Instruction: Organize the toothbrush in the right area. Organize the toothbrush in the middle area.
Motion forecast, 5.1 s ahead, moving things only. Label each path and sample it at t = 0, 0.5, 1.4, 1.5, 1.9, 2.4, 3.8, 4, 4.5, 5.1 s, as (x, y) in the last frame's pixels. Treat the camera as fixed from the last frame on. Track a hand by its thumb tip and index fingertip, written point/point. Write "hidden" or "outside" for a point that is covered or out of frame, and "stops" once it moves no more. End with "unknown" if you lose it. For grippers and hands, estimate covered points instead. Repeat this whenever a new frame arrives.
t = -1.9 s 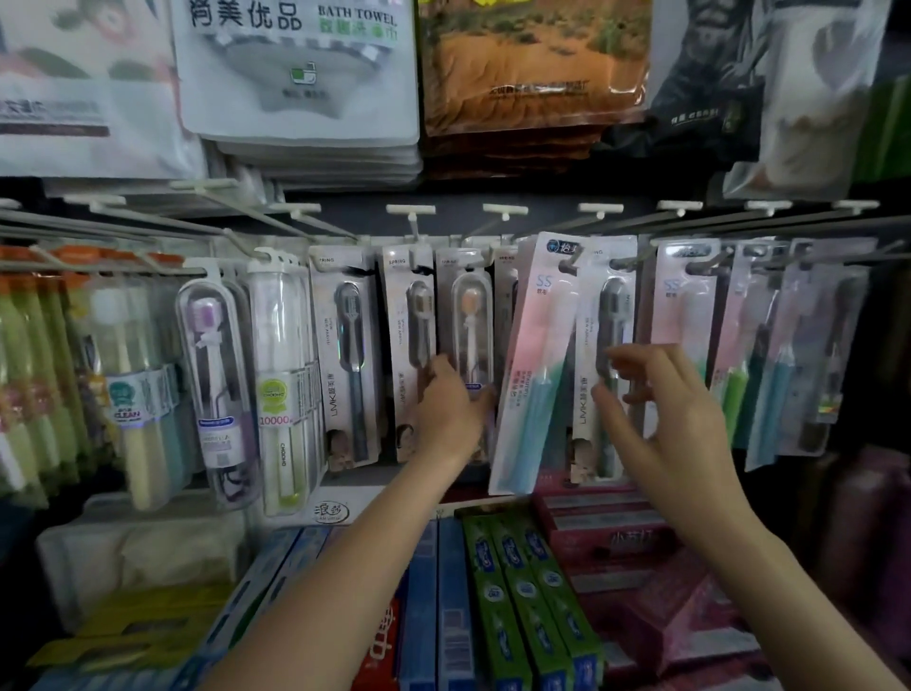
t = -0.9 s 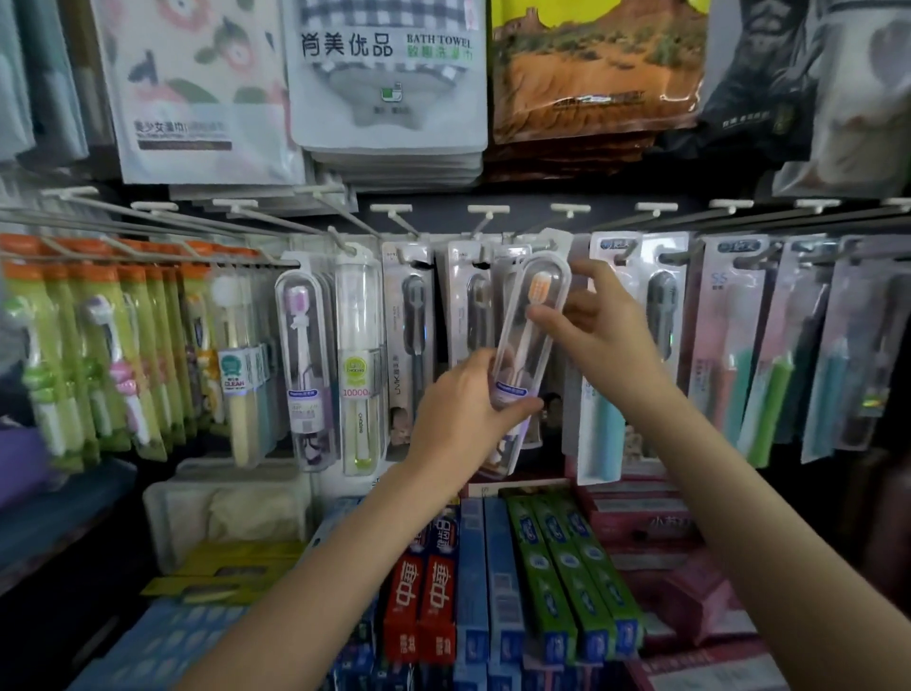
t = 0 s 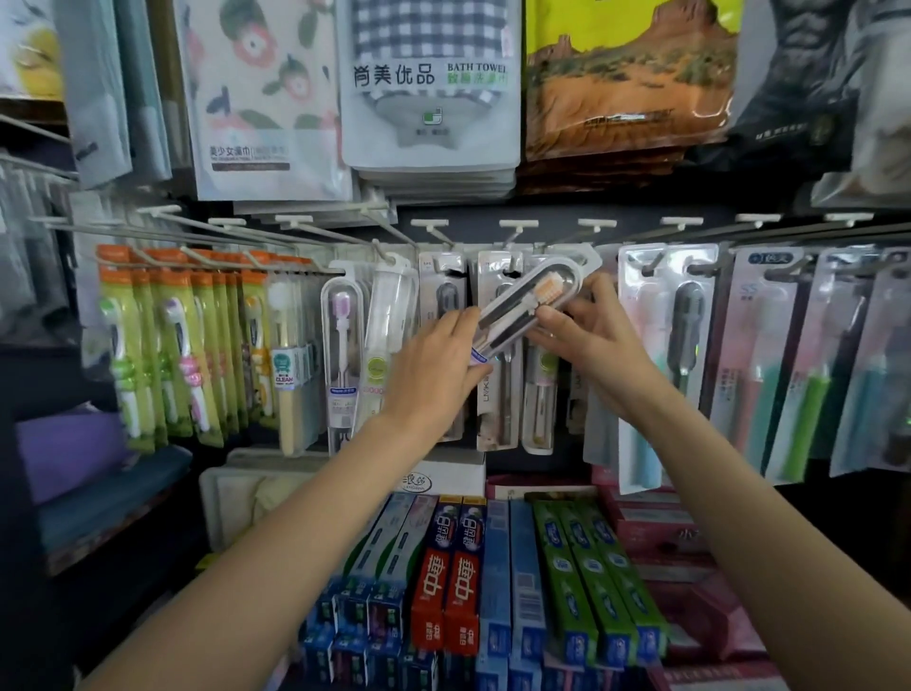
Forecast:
orange-bristle toothbrush in clear oval case: (508, 316) (504, 312) (381, 394) (366, 394) (351, 383) (365, 376) (334, 369) stops
toothbrush in clear case with green label: (541, 378) (541, 378) (541, 378) (541, 378) (541, 378) (541, 378) (540, 361) (539, 367) (495, 364) (385, 377)
left hand: (495, 361)/(480, 303) (483, 352)/(469, 290) (384, 439)/(361, 379) (339, 428)/(322, 380) (298, 403)/(255, 335) (296, 399)/(262, 333) (407, 396)/(414, 329) (403, 394)/(414, 332) (403, 388)/(397, 331) (340, 418)/(349, 350)
right hand: (537, 311)/(551, 291) (537, 310)/(548, 285) (363, 393)/(367, 362) (348, 387)/(360, 352) (326, 343)/(360, 267) (338, 343)/(348, 265) (528, 374)/(559, 344) (519, 374)/(554, 345) (485, 389)/(504, 310) (373, 368)/(407, 280)

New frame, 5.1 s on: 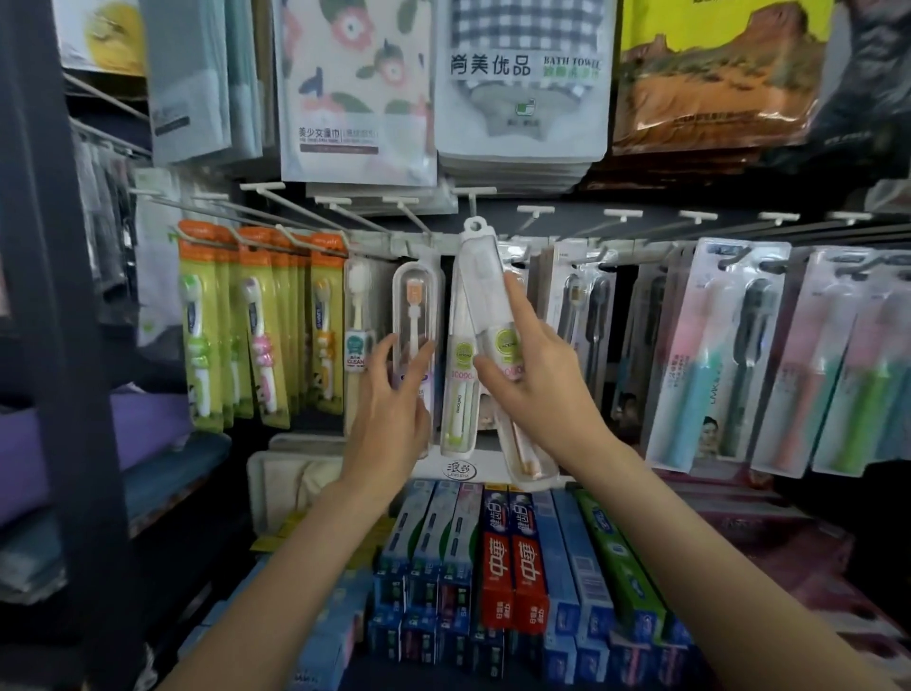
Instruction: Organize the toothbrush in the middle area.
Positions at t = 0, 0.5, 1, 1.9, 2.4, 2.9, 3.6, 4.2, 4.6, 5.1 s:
toothbrush in clear case with green label: (503, 356) (470, 351) stops
brown toothbrush on white card: (569, 313) (569, 313) (569, 313) (657, 342) (627, 317) stops
blue-gray toothbrush on white card: (599, 325) (599, 325) (604, 323) (684, 319) (684, 319) (629, 312) (662, 339) (692, 394) (602, 378) (559, 332)
left hand: (414, 401)/(429, 334) (395, 399)/(424, 343) (511, 368)/(528, 332) (562, 414)/(559, 384) (556, 389)/(543, 351) (553, 389)/(566, 349) (546, 391)/(554, 355) (555, 411)/(557, 370) (523, 368)/(526, 318) (511, 355)/(513, 301)
right hand: (471, 350)/(506, 265) (450, 358)/(495, 291) (572, 367)/(601, 343) (648, 407)/(645, 361) (615, 405)/(610, 374) (589, 369)/(595, 348) (653, 351)/(649, 298) (675, 416)/(671, 367) (606, 387)/(605, 363) (583, 338)/(578, 321)

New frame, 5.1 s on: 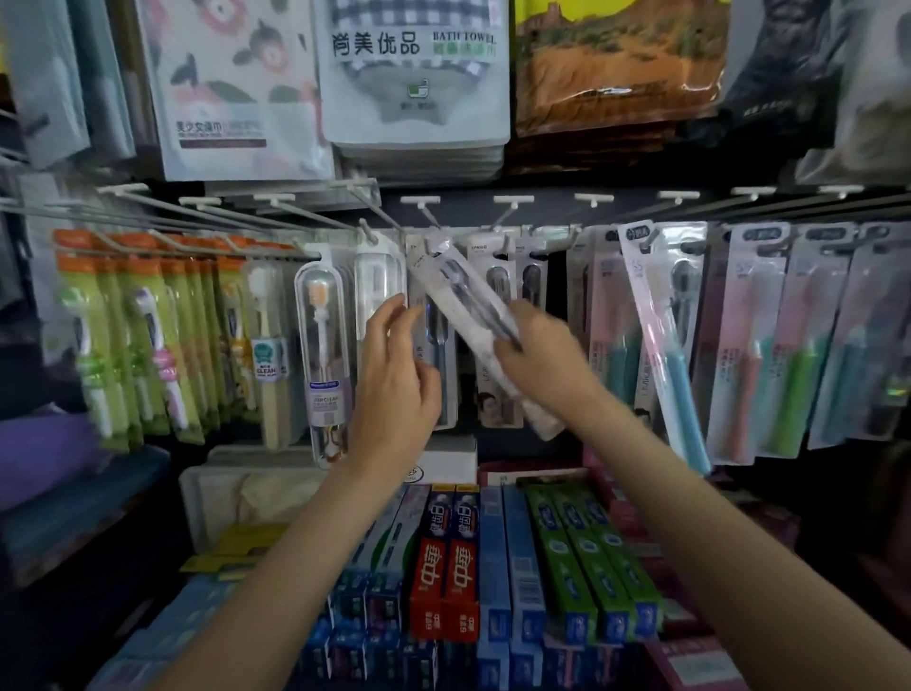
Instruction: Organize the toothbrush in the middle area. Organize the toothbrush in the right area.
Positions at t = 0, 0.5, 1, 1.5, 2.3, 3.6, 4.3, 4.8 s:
blue-gray toothbrush on white card: (481, 328) (432, 315) (432, 315) (432, 315) (432, 315) hidden hidden hidden
blue-gray toothbrush on white card: (532, 285) (528, 308) (524, 315) (540, 390) (492, 322) (436, 344) stops
gray-green toothbrush on white card: (685, 313) (685, 313) (685, 313) (685, 313) (685, 313) (686, 342) (795, 387) (858, 325)
blue toothbrush on pink and teal card: (663, 349) (663, 349) (663, 349) (663, 349) (663, 349) (652, 344) (659, 336) (643, 339)
left hand: (420, 356)/(418, 299) (490, 385)/(503, 356) (479, 410)/(495, 363) (479, 423)/(488, 368) (387, 343)/(385, 282) (633, 390)/(594, 360) (610, 390)/(584, 380) (598, 394)/(567, 350)
right hand: (500, 333)/(498, 315) (526, 366)/(535, 336) (524, 357)/(540, 318) (537, 375)/(540, 377) (511, 326)/(505, 273) (671, 373)/(701, 330) (793, 383)/(744, 335) (836, 328)/(831, 269)

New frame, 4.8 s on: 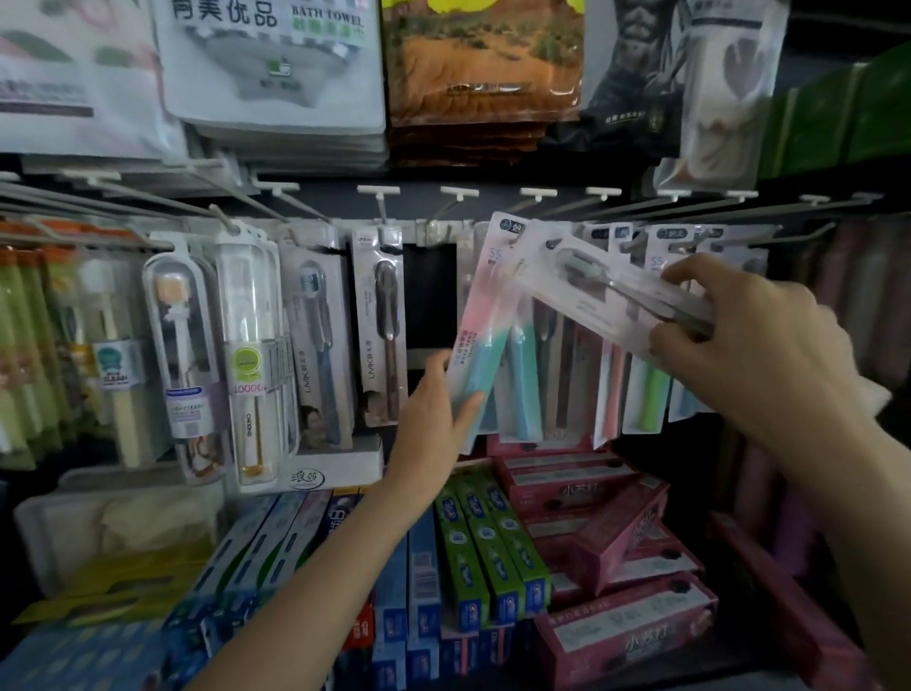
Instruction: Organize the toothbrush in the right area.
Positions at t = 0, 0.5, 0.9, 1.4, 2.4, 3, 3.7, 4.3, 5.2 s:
gray-green toothbrush on white card: (669, 313) (463, 336) (443, 314) (443, 314) (443, 314) (443, 314) hidden hidden hidden
gray-green toothbrush on white card: (552, 299) (552, 299) (552, 299) (546, 327) (615, 407) (538, 334) (435, 318) (431, 306) (431, 306)
blue toothbrush on pink and teal card: (484, 331) (496, 306) (496, 306) (519, 322) (527, 334) (508, 342) (508, 342) (508, 342) (485, 318)
left hand: (483, 386)/(455, 344) (388, 381)/(381, 343) (401, 369)/(400, 336) (506, 366)/(478, 342) (489, 364)/(489, 364) (404, 384)/(413, 369) (381, 332)/(380, 305) (409, 352)/(411, 329) (445, 356)/(441, 356)
right hand: (664, 317)/(661, 264) (483, 335)/(477, 313) (499, 357)/(499, 325) (542, 364)/(564, 333) (622, 396)/(587, 356) (548, 336)/(538, 305) (434, 347)/(450, 292) (548, 348)/(527, 325) (560, 366)/(559, 346)

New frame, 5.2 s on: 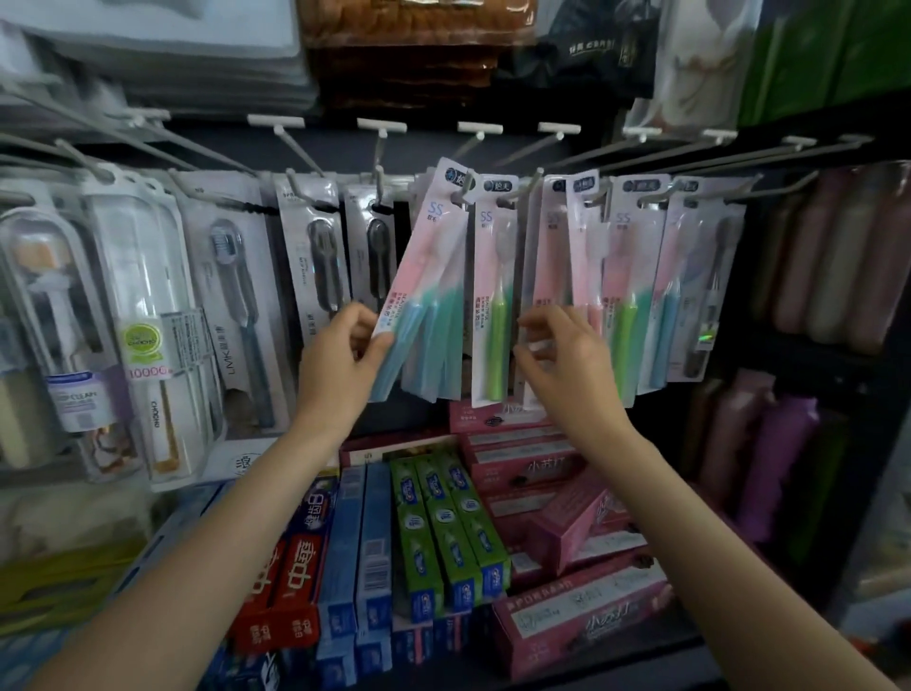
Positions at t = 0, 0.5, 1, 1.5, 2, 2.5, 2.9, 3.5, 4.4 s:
blue toothbrush on pink and teal card: (417, 282) (410, 287) (466, 296) (497, 296) (430, 284) (442, 285) (456, 290) (444, 295) (449, 288)
bunch of blue toothbrushes on pink cards: (444, 335) (444, 335) (444, 335) (425, 293) (418, 288) (411, 282) (404, 277) stops
left hand: (391, 328)/(385, 328) (401, 340)/(396, 344) (412, 373)/(418, 354) (435, 329)/(424, 310) (421, 319)/(415, 317) (428, 325)/(422, 323) (450, 331)/(446, 327) (464, 367)/(469, 326) (421, 327)/(427, 321)
right hand: (518, 338)/(517, 315) (433, 358)/(463, 316) (469, 335)/(491, 298) (507, 330)/(519, 275) (495, 352)/(494, 316) (532, 330)/(585, 291) (581, 324)/(622, 274) (456, 328)/(474, 300) (461, 329)/(497, 293)

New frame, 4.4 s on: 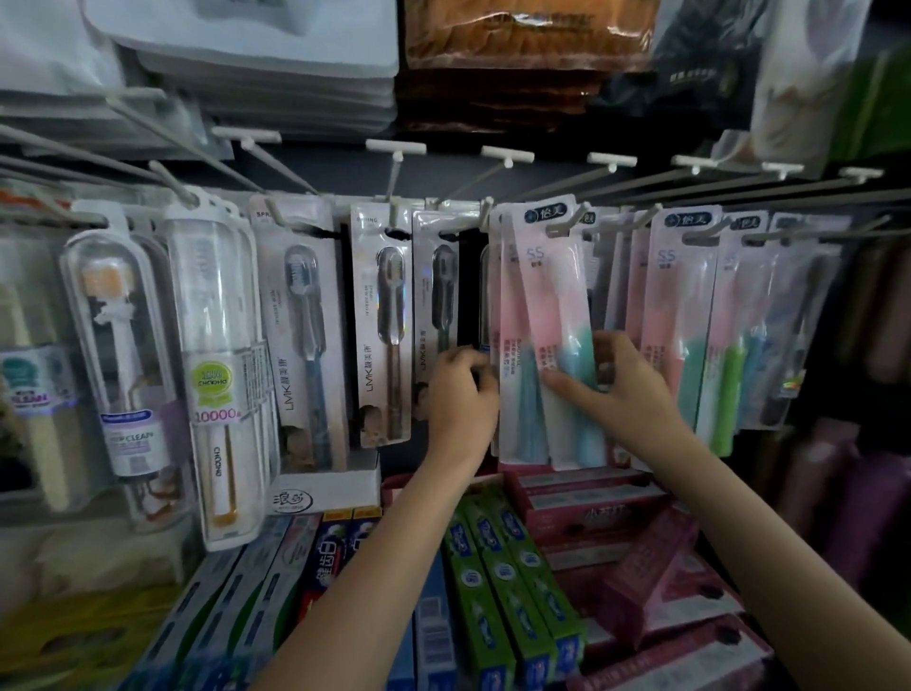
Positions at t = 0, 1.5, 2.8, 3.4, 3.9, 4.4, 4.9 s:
blue toothbrush on pink and teal card: (561, 335) (569, 339) (581, 353) (503, 323) (492, 317) (497, 316) (488, 315)
bunch of blue toothbrushes on pink cards: (515, 349) (517, 347) (522, 375) (489, 318) (492, 294) (518, 274) (499, 287)
toothbrush in clear case with blue label: hidden hidden hidden hidden (498, 371) (501, 348) (514, 355)
left hand: (487, 363)/(491, 357) (515, 343)/(493, 316) (522, 391)/(514, 346) (508, 395)/(478, 328) (489, 379)/(461, 310) (493, 382)/(465, 269) (478, 380)/(460, 288)
right hand: (541, 371)/(575, 331) (522, 371)/(553, 333) (547, 367)/(577, 317) (433, 429)/(445, 369) (506, 386)/(536, 331) (470, 377)/(519, 308) (491, 382)/(528, 312)

